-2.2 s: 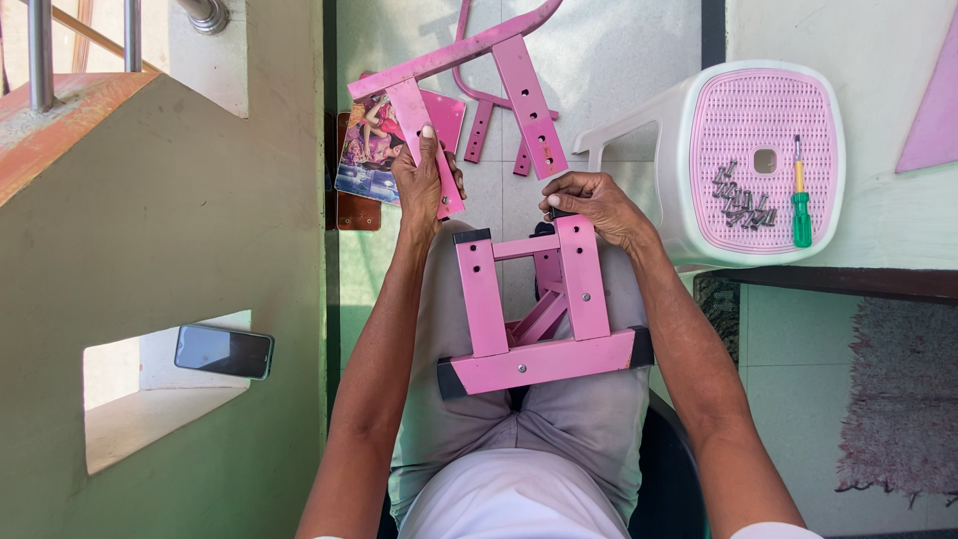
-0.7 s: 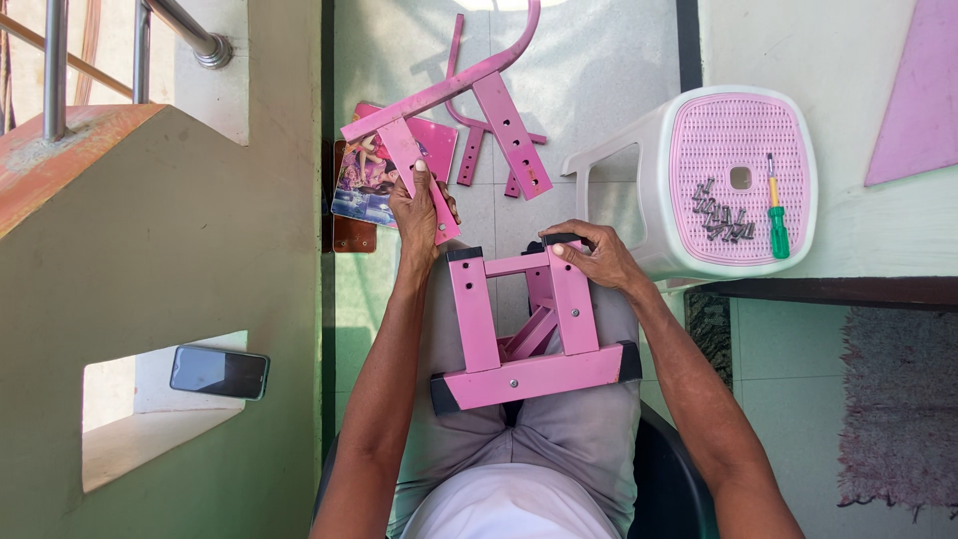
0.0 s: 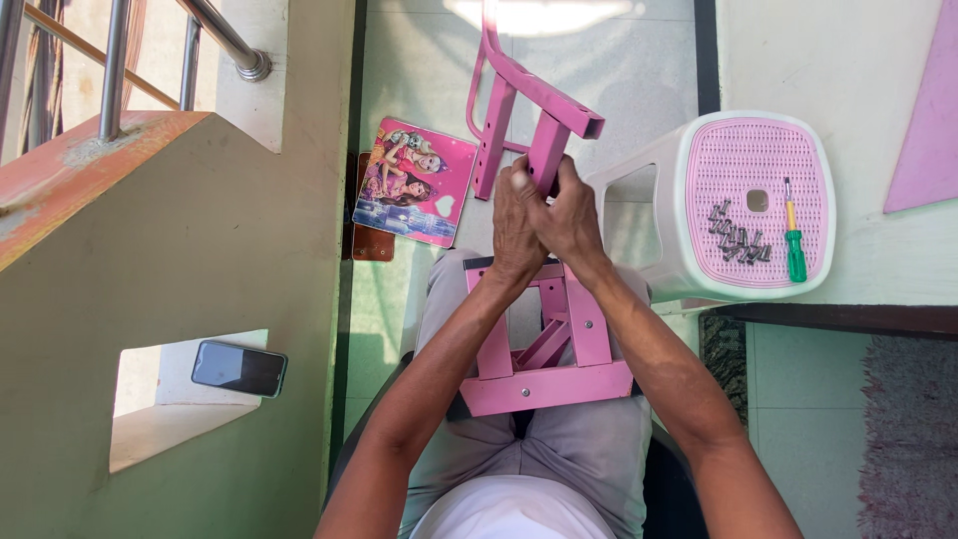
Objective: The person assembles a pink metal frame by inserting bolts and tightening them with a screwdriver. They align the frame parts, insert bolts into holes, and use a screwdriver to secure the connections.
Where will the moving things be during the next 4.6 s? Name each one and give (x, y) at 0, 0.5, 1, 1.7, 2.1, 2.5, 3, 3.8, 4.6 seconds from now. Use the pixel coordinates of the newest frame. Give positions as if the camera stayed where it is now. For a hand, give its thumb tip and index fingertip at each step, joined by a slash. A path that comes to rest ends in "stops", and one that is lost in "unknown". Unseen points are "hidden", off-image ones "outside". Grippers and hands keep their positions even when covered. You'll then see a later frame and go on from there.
pink curved side frame with two legs: (533, 90) (569, 64) (558, 113) (545, 109) (556, 110) (559, 132) stops
pink metal base frame with black caps: (542, 341) (528, 302) (520, 303) (512, 308) (512, 300) (508, 269) (523, 303) (503, 214) (543, 127)
left hand: (558, 196)/(528, 159) (510, 262)/(467, 213) (482, 304)/(437, 276) (455, 311)/(438, 294) (448, 307)/(440, 292) (476, 277)/(426, 224) (499, 312)/(460, 240) (479, 312)/(437, 267) (529, 290)/(521, 259)
right hand: (517, 184)/(537, 178) (601, 98)/(589, 108) (579, 131)/(569, 139) (565, 136)/(559, 142) (562, 151)/(570, 151) (515, 126)/(516, 135) (566, 291)/(561, 239) (559, 326)/(567, 294) (554, 195)/(568, 178)

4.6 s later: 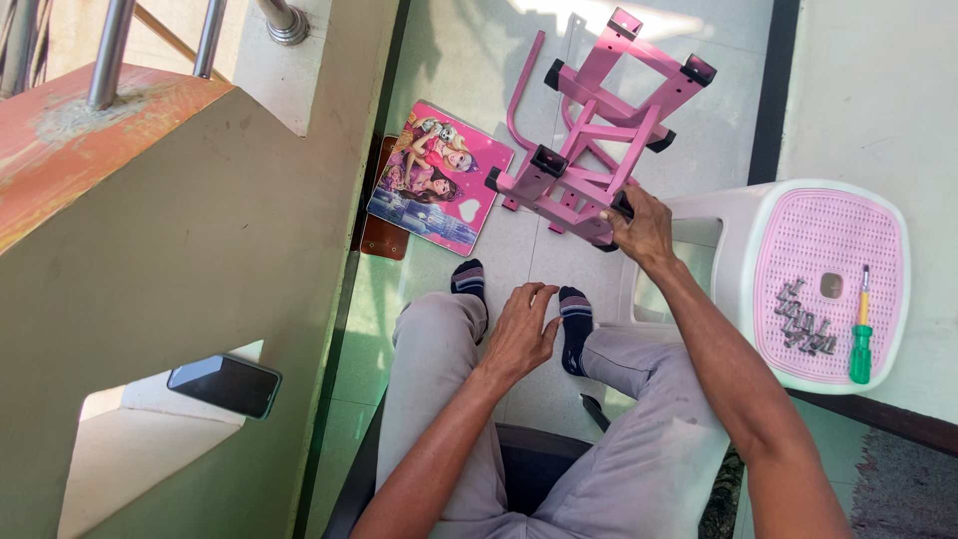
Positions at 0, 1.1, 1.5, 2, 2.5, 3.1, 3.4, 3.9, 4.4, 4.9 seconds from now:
pink metal base frame with black caps: (599, 135) (595, 119) (596, 113) (555, 133) stops
left hand: (556, 322)/(553, 287) (565, 332)/(565, 311) (559, 301)/(557, 273) (387, 227)/(368, 229) (373, 241)/(366, 239) (376, 245)/(360, 264) (381, 251)/(359, 261) (370, 240)/(365, 244) (391, 229)/(351, 221) (408, 242)/(371, 246)
right hand: (597, 214)/(616, 198) (587, 194)/(601, 176) (579, 184)/(599, 152) (486, 258)/(491, 235) (397, 246)/(406, 236) (406, 241)/(411, 224) (400, 239)/(406, 220) (396, 235)/(402, 222) (399, 247)/(405, 230) (418, 247)/(426, 235)

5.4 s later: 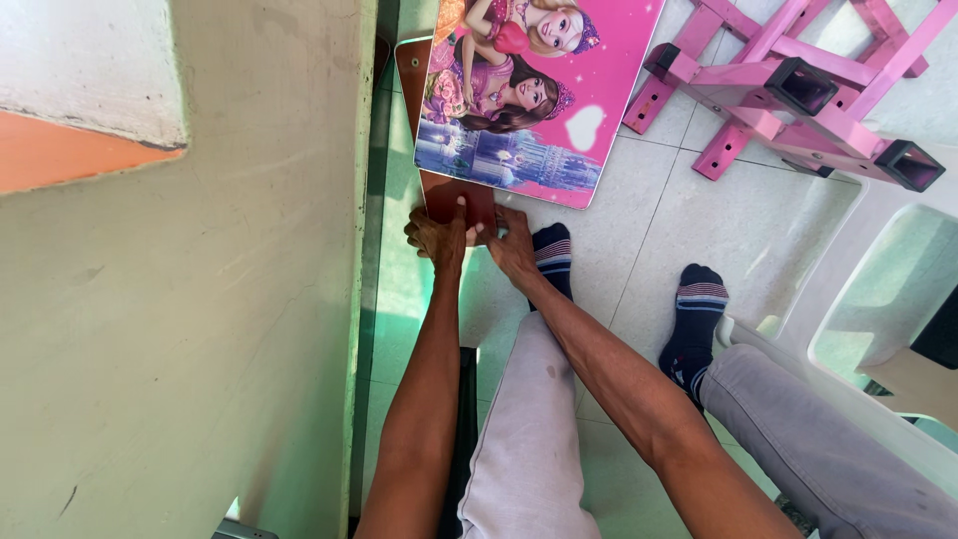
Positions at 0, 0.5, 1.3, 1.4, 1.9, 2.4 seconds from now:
narrow board with brown back and printed front: (454, 192) (442, 240) (438, 296) (436, 298) (479, 168) (456, 131)
square pink princess-print board: (530, 87) (530, 87) (540, 79) (548, 77) stops
left hand: (467, 200)/(421, 210) (436, 276)/(430, 280) (427, 340)/(419, 340) (431, 355)/(414, 354) (457, 252)/(461, 224) (468, 259)/(464, 216)
right hand: (473, 221)/(493, 200) (466, 276)/(481, 260) (539, 196)/(533, 204) (540, 203)/(529, 220) (471, 179)/(471, 159) (495, 198)/(487, 167)

